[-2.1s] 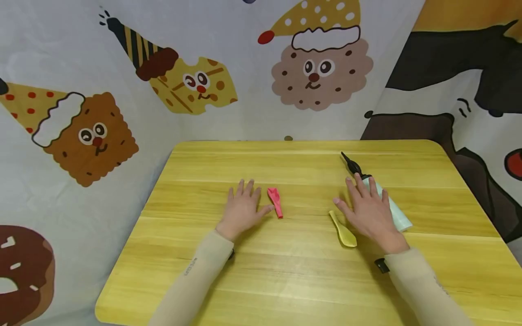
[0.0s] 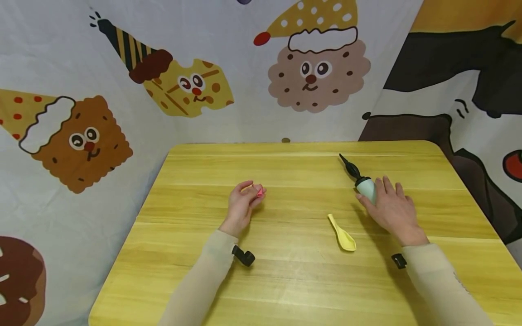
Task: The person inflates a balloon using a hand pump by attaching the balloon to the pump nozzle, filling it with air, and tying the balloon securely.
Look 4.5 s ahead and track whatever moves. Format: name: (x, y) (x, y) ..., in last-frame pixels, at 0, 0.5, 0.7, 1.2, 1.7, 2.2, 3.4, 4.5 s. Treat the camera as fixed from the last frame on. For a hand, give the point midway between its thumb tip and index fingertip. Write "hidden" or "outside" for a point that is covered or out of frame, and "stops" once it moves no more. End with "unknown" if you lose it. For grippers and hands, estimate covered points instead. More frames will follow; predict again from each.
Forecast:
pink balloon: (260, 191) (259, 190) (259, 190) (258, 188) (259, 179) (258, 173) (264, 171) (254, 168)
mint green hand pump with black nozzle: (369, 192) (371, 193) (371, 193) (357, 192) (335, 202) (324, 210) (313, 204) (304, 203)
left hand: (256, 185) (257, 185) (257, 187) (256, 185) (257, 177) (258, 171) (266, 172) (264, 165)
right hand: (370, 187) (376, 201) (377, 203) (362, 196) (340, 205) (330, 214) (316, 208) (307, 207)

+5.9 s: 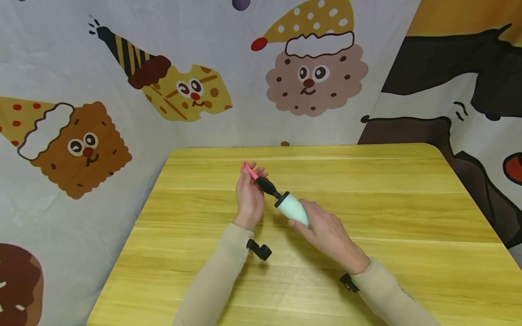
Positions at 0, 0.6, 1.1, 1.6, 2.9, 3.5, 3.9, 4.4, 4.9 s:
pink balloon: (249, 169) (250, 169) (246, 169) (248, 170) (229, 157) (234, 160) (235, 160) (216, 157) (234, 161)
mint green hand pump with black nozzle: (292, 209) (292, 208) (290, 208) (289, 209) (284, 214) (284, 215) (276, 208) (281, 219) (275, 208)
left hand: (251, 165) (261, 171) (261, 173) (257, 171) (246, 170) (249, 172) (250, 172) (230, 168) (249, 174)
right hand: (295, 213) (295, 212) (293, 213) (293, 215) (291, 224) (289, 225) (282, 219) (289, 229) (280, 217)

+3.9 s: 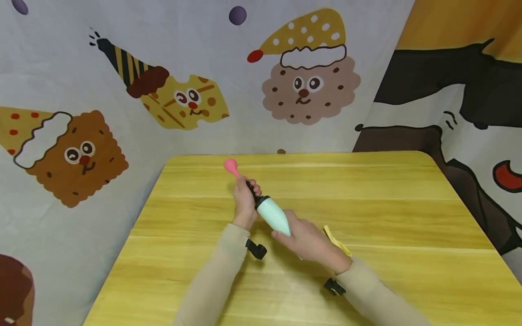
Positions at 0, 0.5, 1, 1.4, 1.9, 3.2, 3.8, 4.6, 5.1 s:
pink balloon: (232, 167) (213, 164) (231, 168) (206, 165) (223, 169) (227, 173) (210, 167) (203, 164) (213, 167)
mint green hand pump with black nozzle: (272, 215) (277, 225) (271, 215) (279, 227) (271, 220) (271, 221) (279, 233) (274, 227) (273, 223)
left hand: (247, 179) (226, 175) (246, 181) (221, 174) (238, 182) (243, 186) (226, 180) (219, 177) (231, 180)
right hand: (278, 226) (285, 236) (276, 224) (286, 237) (277, 230) (274, 230) (284, 241) (281, 236) (279, 233)

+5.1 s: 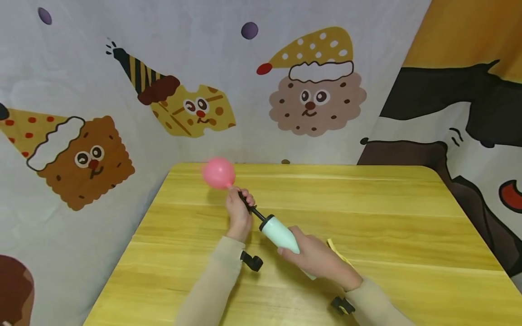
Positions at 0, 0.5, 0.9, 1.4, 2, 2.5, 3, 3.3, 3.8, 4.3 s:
pink balloon: (219, 174) (225, 176) (211, 170) (231, 179) (207, 171) (227, 179) (211, 173) (210, 172) (230, 179) (203, 174)
left hand: (236, 188) (239, 189) (227, 185) (246, 195) (222, 185) (244, 196) (228, 188) (226, 187) (245, 195) (220, 186)

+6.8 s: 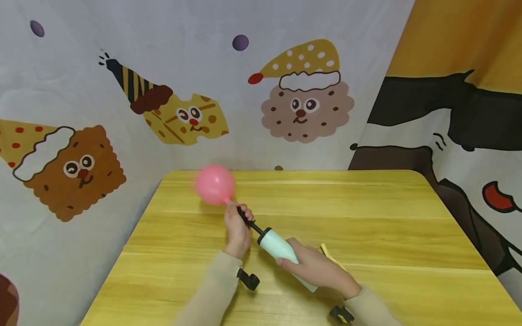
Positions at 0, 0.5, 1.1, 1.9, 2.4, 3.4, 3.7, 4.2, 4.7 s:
pink balloon: (215, 185) (217, 179) (215, 186) (199, 187) (223, 193) (217, 191) (220, 191) (202, 185) (219, 193)
left hand: (235, 204) (234, 197) (235, 202) (219, 202) (242, 209) (237, 208) (239, 205) (221, 202) (242, 210)
right hand: (281, 254) (282, 250) (282, 251) (289, 262) (277, 250) (277, 252) (276, 246) (291, 260) (278, 249)

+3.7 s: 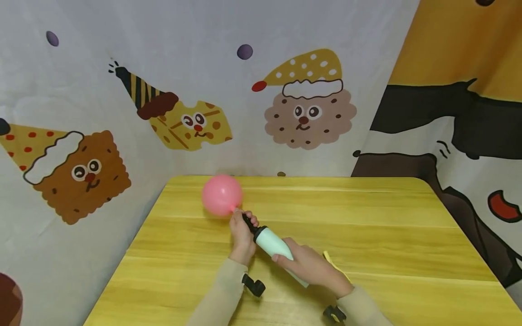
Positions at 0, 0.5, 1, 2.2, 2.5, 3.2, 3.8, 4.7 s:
pink balloon: (223, 196) (206, 190) (222, 197) (221, 191) (224, 190) (223, 190) (207, 192) (228, 175)
mint green hand pump with black nozzle: (273, 244) (286, 258) (275, 249) (275, 249) (271, 245) (272, 246) (288, 252) (381, 235)
left hand: (242, 210) (224, 206) (244, 215) (240, 210) (243, 211) (244, 209) (230, 199) (227, 205)
right hand: (278, 251) (292, 266) (280, 255) (279, 255) (275, 251) (276, 252) (292, 257) (389, 240)

